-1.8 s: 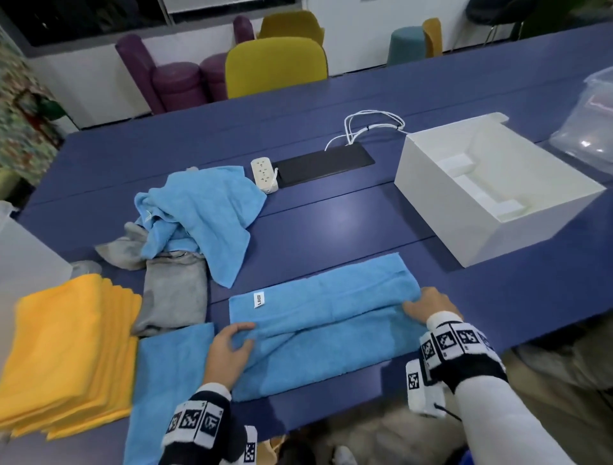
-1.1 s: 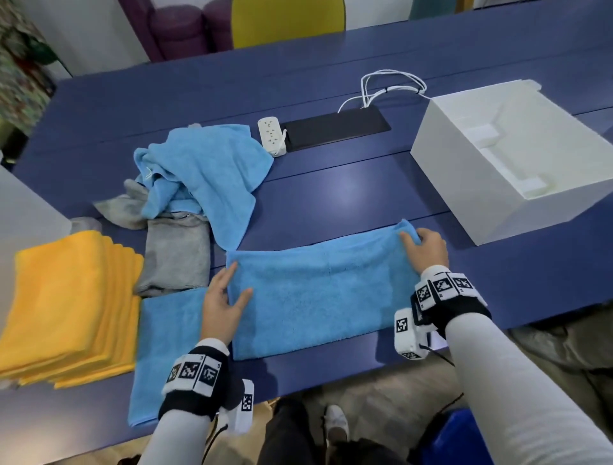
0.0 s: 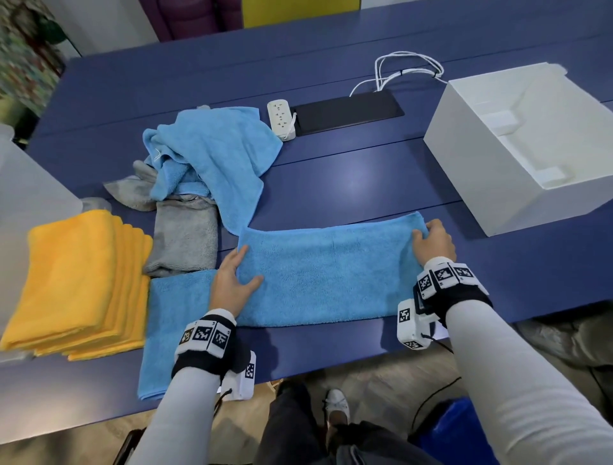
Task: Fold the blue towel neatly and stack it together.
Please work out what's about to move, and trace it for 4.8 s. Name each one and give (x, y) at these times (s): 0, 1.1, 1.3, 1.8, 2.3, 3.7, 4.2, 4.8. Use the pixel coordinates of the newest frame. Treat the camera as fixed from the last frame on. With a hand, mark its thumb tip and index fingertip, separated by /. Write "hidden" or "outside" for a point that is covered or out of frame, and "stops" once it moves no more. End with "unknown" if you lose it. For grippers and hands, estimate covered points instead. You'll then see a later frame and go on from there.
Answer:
blue towel: (330, 272) (340, 267) (340, 267) (340, 267) (335, 268) (305, 274) (310, 271) (298, 271)
left hand: (261, 276)/(246, 246) (329, 283)/(314, 245) (332, 300)/(315, 258) (306, 304)/(278, 259) (308, 296)/(288, 255) (306, 272)/(288, 238) (331, 289)/(317, 253) (279, 251)/(286, 249)
right hand: (420, 232)/(426, 230) (369, 257)/(370, 227) (347, 284)/(352, 252) (403, 288)/(410, 262) (433, 290)/(435, 273) (339, 286)/(338, 259) (348, 268)/(347, 260) (307, 248)/(306, 239)

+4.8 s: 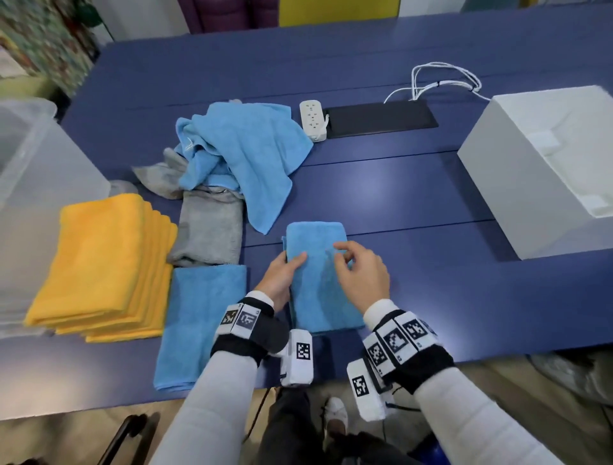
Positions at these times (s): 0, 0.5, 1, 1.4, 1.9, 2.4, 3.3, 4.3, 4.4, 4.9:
blue towel: (319, 275) (318, 282) (321, 274) (304, 275) (213, 307) (217, 301) (197, 295) stops
blue towel: (251, 153) (251, 153) (251, 153) (251, 153) (251, 153) (251, 153) hidden hidden hidden (352, 253)
left hand: (306, 253)/(311, 251) (291, 253)/(288, 261) (292, 267)/(283, 274) (273, 270)/(274, 275) (171, 305)/(164, 302) (188, 314)/(172, 276) unknown
right hand: (336, 253)/(334, 243) (317, 278)/(320, 257) (345, 270)/(352, 262) (312, 281)/(324, 279) (219, 316)/(228, 305) (213, 303)/(234, 304) unknown

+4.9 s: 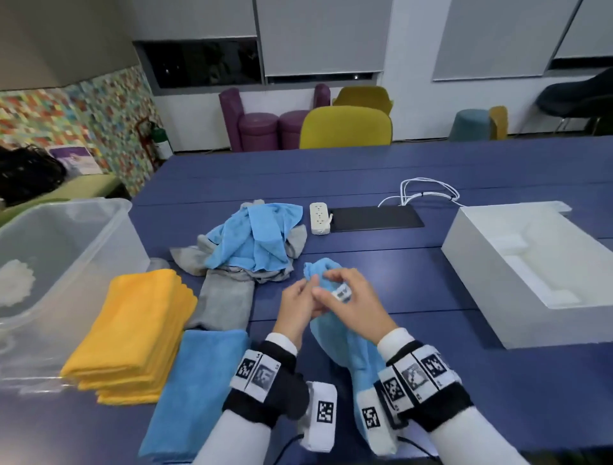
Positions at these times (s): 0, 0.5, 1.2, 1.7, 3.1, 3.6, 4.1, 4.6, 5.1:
blue towel: (343, 331) (338, 339) (320, 286) (332, 267) (332, 353) (337, 354) (335, 349) (332, 327) (328, 334)
left hand: (317, 275)/(330, 283) (325, 293)/(285, 262) (236, 267)/(247, 255) (257, 262)/(260, 273) (286, 356)/(285, 357) (291, 345)/(294, 352) (262, 322)/(257, 341) (258, 292)/(258, 303) (262, 298)/(261, 308)
right hand: (316, 292)/(322, 277) (326, 272)/(323, 279) (377, 243)/(384, 251) (414, 230)/(414, 245) (386, 321)/(387, 309) (347, 360)/(340, 342) (388, 357)/(393, 344) (390, 288)/(398, 286) (398, 293)/(407, 298)

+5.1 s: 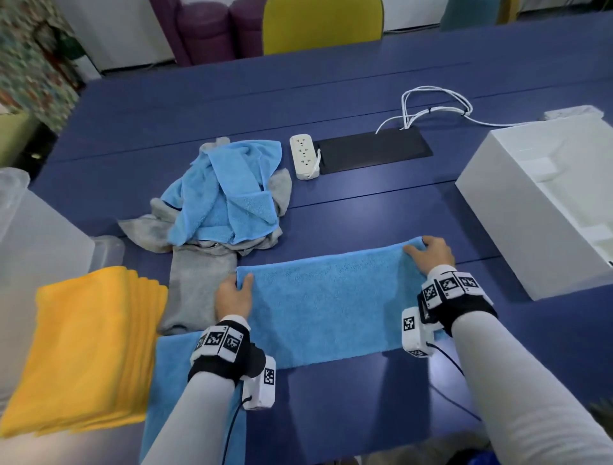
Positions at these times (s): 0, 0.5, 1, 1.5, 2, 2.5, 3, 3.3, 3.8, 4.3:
blue towel: (333, 305) (341, 302) (341, 302) (341, 302) (342, 307) (344, 312) (313, 312) (310, 311) (311, 312) (324, 299)
left hand: (248, 274)/(250, 287) (297, 282)/(291, 251) (310, 300)/(279, 269) (315, 331)/(292, 298) (311, 350)/(282, 313) (315, 333)/(289, 299) (325, 315)/(325, 307) (318, 317)/(318, 306) (325, 338)/(315, 305) (293, 286)/(317, 288)
right hand: (411, 249)/(420, 251) (359, 267)/(349, 246) (413, 275)/(416, 248) (381, 330)/(381, 298) (447, 322)/(449, 302) (438, 315)/(433, 311) (360, 331)/(352, 322) (356, 332)/(354, 302) (361, 317)/(366, 312) (316, 322)/(320, 296)

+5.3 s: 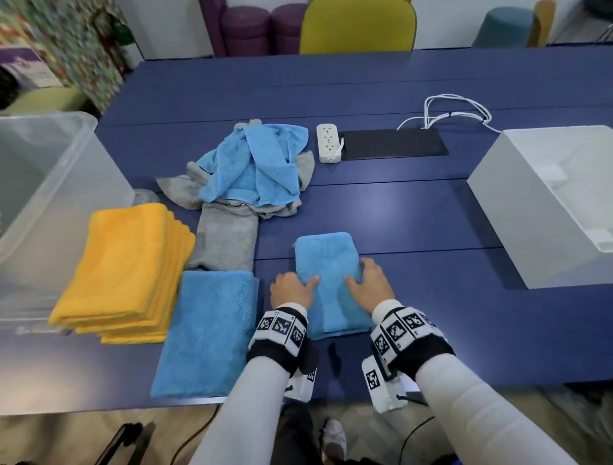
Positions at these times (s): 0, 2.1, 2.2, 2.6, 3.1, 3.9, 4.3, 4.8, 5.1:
blue towel: (330, 283) (210, 327) stops
blue towel: (254, 164) (254, 164) (254, 164) hidden hidden (349, 296) (344, 170) (359, 254) (368, 282)

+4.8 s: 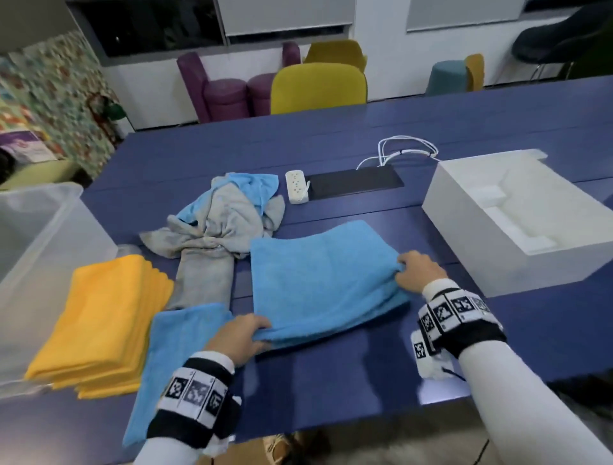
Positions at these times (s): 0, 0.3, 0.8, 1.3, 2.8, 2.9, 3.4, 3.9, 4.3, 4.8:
blue towel: (324, 283) (334, 308) (336, 304) (326, 308) (336, 315) (333, 315) (332, 319) (335, 319) (334, 330) (329, 320)
left hand: (271, 344)/(270, 337) (275, 344)/(267, 337) (273, 320)/(261, 309) (260, 326)/(257, 319) (259, 335)/(256, 323) (259, 338)/(254, 325) (261, 346)/(253, 334) (257, 341)/(251, 333) (256, 332)/(250, 326) (246, 299)/(242, 292)
right hand: (403, 275)/(399, 272) (408, 302)/(410, 291) (422, 291)/(420, 319) (396, 312)/(403, 328) (402, 321)/(420, 322) (408, 334)/(420, 336) (428, 342)/(426, 339) (445, 335)/(434, 331) (409, 295)/(416, 306) (408, 271)/(413, 269)

